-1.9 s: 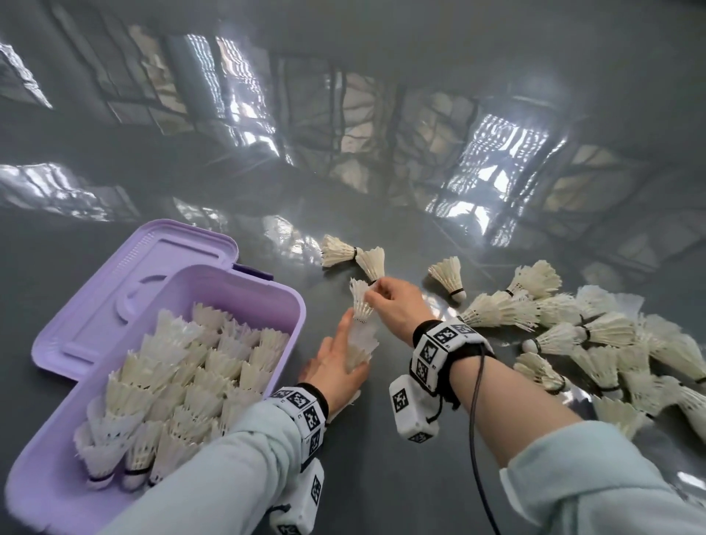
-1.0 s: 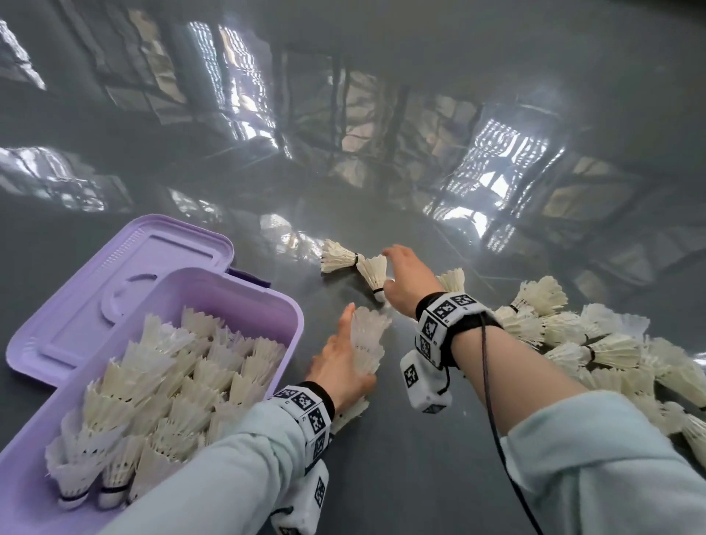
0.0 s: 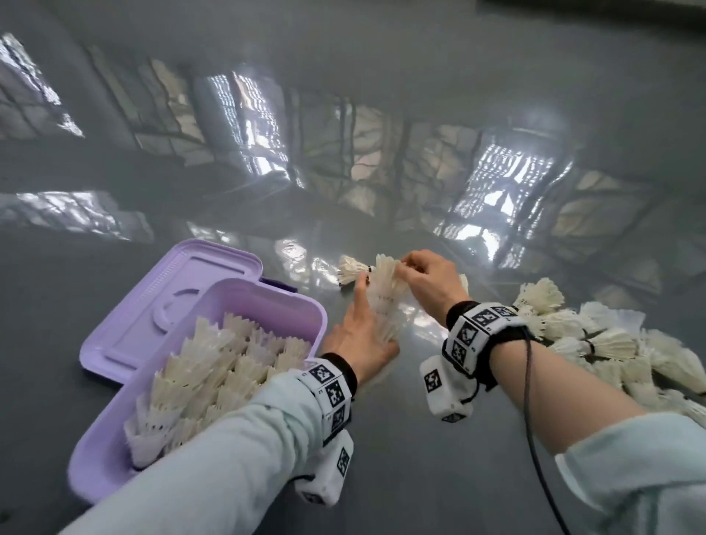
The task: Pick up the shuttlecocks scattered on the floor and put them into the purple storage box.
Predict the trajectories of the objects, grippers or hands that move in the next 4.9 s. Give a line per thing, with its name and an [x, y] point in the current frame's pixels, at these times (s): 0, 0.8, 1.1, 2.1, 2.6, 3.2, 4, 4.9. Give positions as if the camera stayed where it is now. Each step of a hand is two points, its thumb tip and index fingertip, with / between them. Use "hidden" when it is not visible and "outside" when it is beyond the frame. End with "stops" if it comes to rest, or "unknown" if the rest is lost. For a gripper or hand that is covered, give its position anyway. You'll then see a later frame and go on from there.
stack of white shuttlecocks: [382, 320] [233, 375] [231, 381] hidden hidden [232, 378] stops
white feather shuttlecock: [542, 382] [542, 382] [542, 382] [542, 382] [538, 388] [512, 364] [473, 359] [459, 371]
white feather shuttlecock: [602, 378] [602, 378] [602, 378] [602, 378] [602, 378] [602, 378] [600, 379] [461, 351]
left hand: [390, 340]/[367, 269] [241, 391]/[222, 332] [250, 413]/[222, 334] [289, 322]/[280, 297] [459, 317]/[447, 323] [491, 378]/[476, 328] [491, 376]/[474, 341] [470, 390]/[454, 330]
right hand: [396, 265]/[397, 275] [272, 348]/[270, 343] [263, 374]/[257, 330] [362, 312]/[359, 291] [559, 407]/[542, 383] [532, 365]/[530, 369] [616, 418]/[621, 408] [479, 357]/[472, 347]

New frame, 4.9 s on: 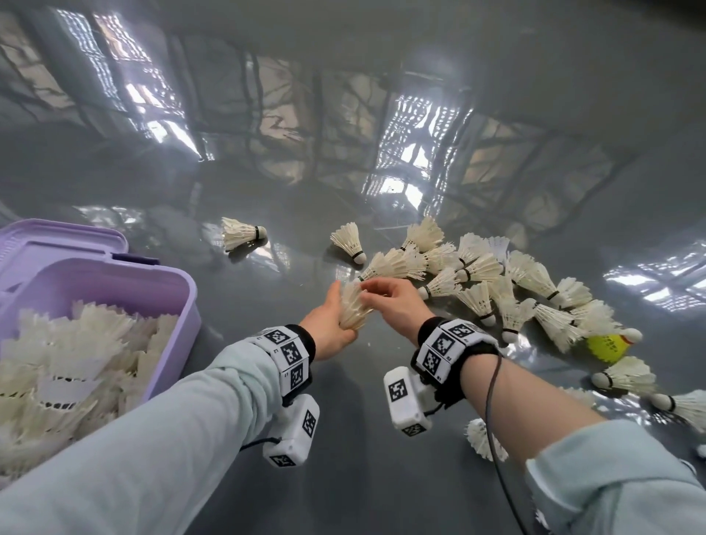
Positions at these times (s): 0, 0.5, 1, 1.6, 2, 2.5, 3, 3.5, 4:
stack of white shuttlecocks: hidden [346, 305] [333, 306] [314, 308] [323, 308] [319, 286] [320, 297] [308, 309] [317, 318]
white feather shuttlecock: [441, 285] [441, 285] [412, 298] [324, 288] [330, 295] hidden hidden hidden hidden
white feather shuttlecock: [381, 266] [381, 266] [381, 266] [381, 266] [381, 266] [371, 271] [360, 287] [350, 277] [326, 292]
left hand: [356, 331]/[340, 277] [351, 322]/[345, 275] [335, 325]/[332, 276] [319, 331]/[321, 265] [336, 324]/[330, 278] [334, 298]/[312, 262] [332, 311]/[310, 273] [312, 330]/[302, 289] [317, 345]/[320, 270]
right hand: [362, 298]/[357, 289] [452, 288]/[460, 268] [413, 299]/[419, 311] [329, 296]/[330, 301] [331, 288]/[333, 300] [389, 272]/[389, 253] [369, 289]/[371, 291] [367, 268]/[367, 270] [328, 285]/[326, 290]

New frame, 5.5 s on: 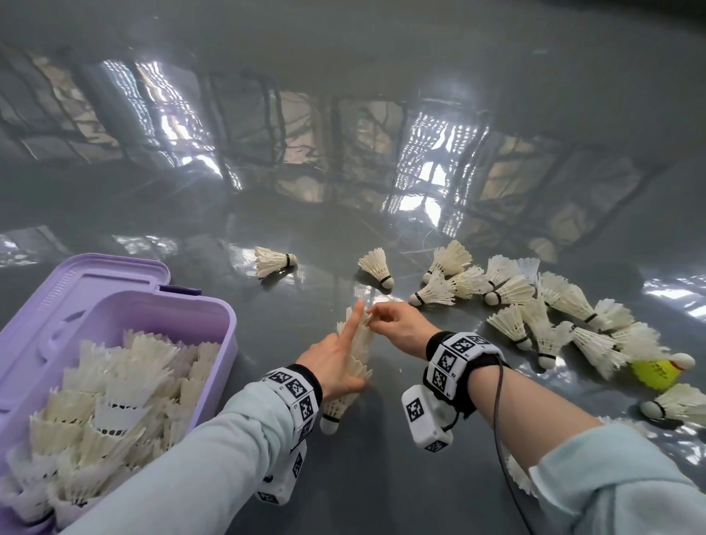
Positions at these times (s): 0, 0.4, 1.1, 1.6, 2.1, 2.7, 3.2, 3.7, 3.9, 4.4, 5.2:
stack of white shuttlecocks: [347, 370] [349, 361] [347, 364] [345, 368] [348, 368] [353, 351] [349, 356] [343, 373] [345, 371] [321, 340] [137, 402]
white feather shuttlecock: [434, 291] [434, 288] [385, 300] [358, 325] [361, 324] [365, 313] [360, 317] [359, 331] [359, 329] hidden hidden
white feather shuttlecock: [468, 282] [468, 282] [468, 282] [468, 282] [468, 282] [435, 295] [404, 304] [394, 299] [393, 290] [344, 284] hidden
left hand: [372, 381]/[363, 301] [364, 379]/[361, 303] [358, 383]/[357, 308] [355, 396]/[358, 308] [358, 396]/[356, 321] [366, 377]/[358, 306] [359, 385]/[356, 314] [351, 405]/[354, 328] [350, 404]/[355, 328] [337, 371]/[322, 280] [177, 427]/[149, 326]
right hand: [367, 323]/[364, 325] [434, 294]/[448, 280] [399, 294]/[399, 297] [369, 326]/[369, 331] [401, 298]/[405, 283] [432, 305]/[435, 306] [418, 298]/[416, 294] [401, 295]/[398, 302] [402, 286]/[396, 288] [346, 279]/[347, 288] [131, 341]/[169, 317]

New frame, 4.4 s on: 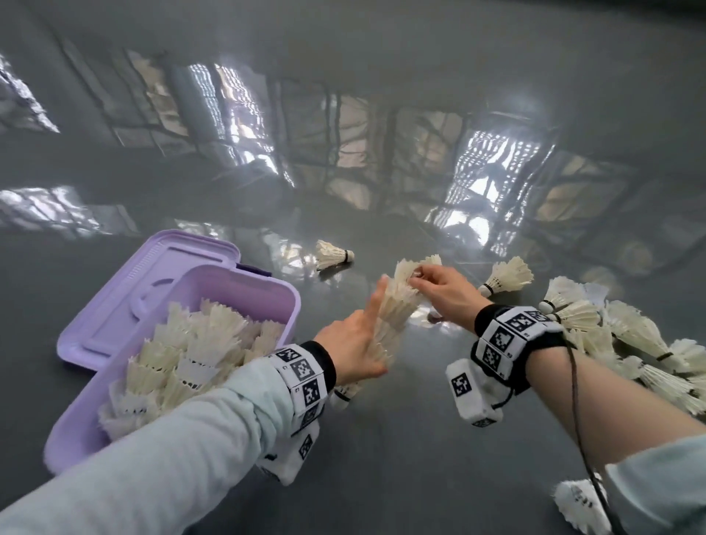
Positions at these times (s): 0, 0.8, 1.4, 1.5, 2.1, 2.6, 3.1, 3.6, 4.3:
white feather shuttlecock: [332, 256] [332, 256] [332, 256] [332, 256] [332, 256] [332, 256] [339, 251] [340, 235] [255, 269]
stack of white shuttlecocks: [383, 331] [232, 357] [229, 380] [229, 382] [229, 380] hidden hidden hidden [225, 395]
white feather shuttlecock: hidden [435, 299] [435, 299] [435, 299] [435, 299] [435, 299] [446, 294] [463, 286] [271, 262]
left hand: [390, 364]/[387, 276] [246, 389]/[232, 296] [223, 358]/[237, 326] [219, 335]/[233, 318] [231, 313]/[243, 301] [329, 268]/[340, 266] [347, 259]/[342, 252] [341, 224]/[332, 214] [238, 262]/[237, 257]
right hand: [408, 278]/[406, 288] [221, 306]/[249, 291] [250, 352]/[263, 334] [247, 357]/[263, 346] [260, 328]/[252, 327] [440, 298]/[441, 284] [453, 299]/[460, 286] [475, 282]/[475, 288] [290, 278]/[292, 278]

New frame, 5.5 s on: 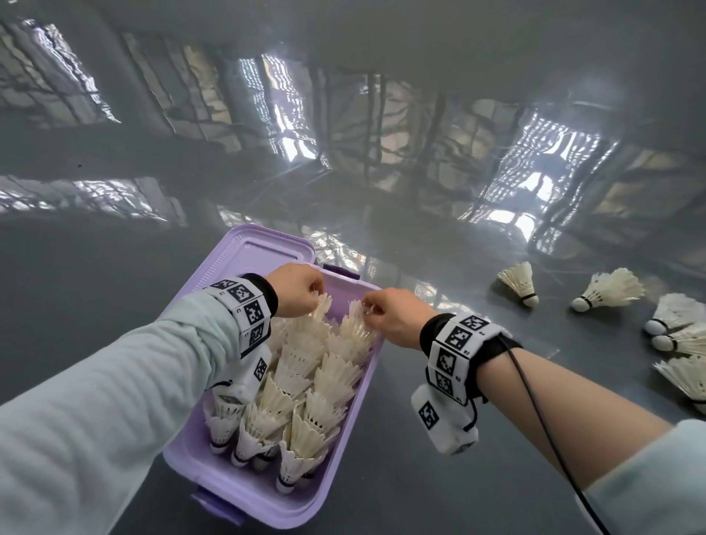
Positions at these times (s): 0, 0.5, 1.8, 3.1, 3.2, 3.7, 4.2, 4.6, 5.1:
white feather shuttlecock: [520, 282] [520, 282] [530, 288] [295, 271] [291, 276] hidden hidden hidden hidden
white feather shuttlecock: [609, 289] [609, 289] [602, 296] [341, 257] [345, 250] [326, 250] [297, 277] [330, 253] [319, 275]
left hand: [312, 292]/[324, 292] [319, 303]/[334, 281] [530, 286]/[508, 264] [289, 259]/[279, 278] [291, 261]/[279, 278] [288, 295]/[295, 292] [289, 286]/[291, 257] [294, 281]/[280, 284] [292, 283]/[281, 280]
right hand: [371, 309]/[367, 319] [375, 319]/[361, 291] [610, 301]/[633, 288] [346, 264]/[355, 273] [349, 260]/[356, 265] [331, 255]/[335, 258] [303, 270]/[307, 289] [337, 242]/[340, 251] [319, 278]/[323, 284]

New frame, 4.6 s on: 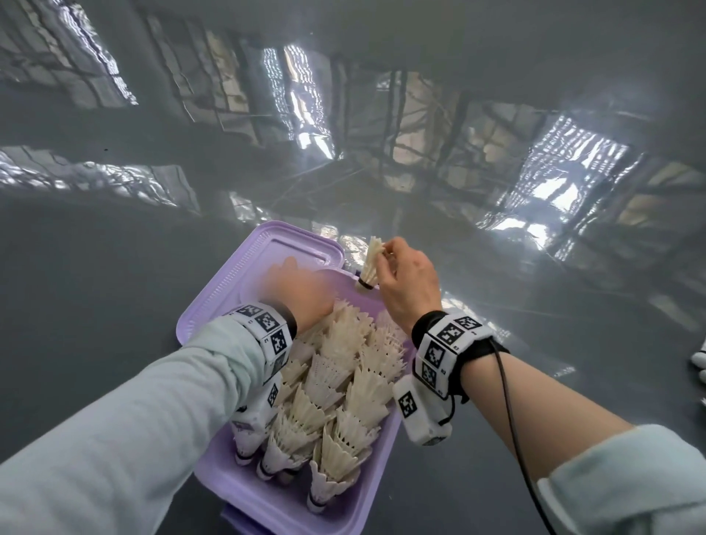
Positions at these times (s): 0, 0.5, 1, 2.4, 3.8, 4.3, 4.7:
white feather shuttlecock: [372, 263] [357, 284] [354, 310] hidden hidden hidden hidden
left hand: [330, 288]/[314, 289] [328, 290]/[316, 286] [330, 295]/[334, 283] [648, 287]/[644, 279] outside outside outside
right hand: [381, 252]/[383, 261] [359, 288]/[361, 294] [370, 300]/[371, 314] outside outside outside outside

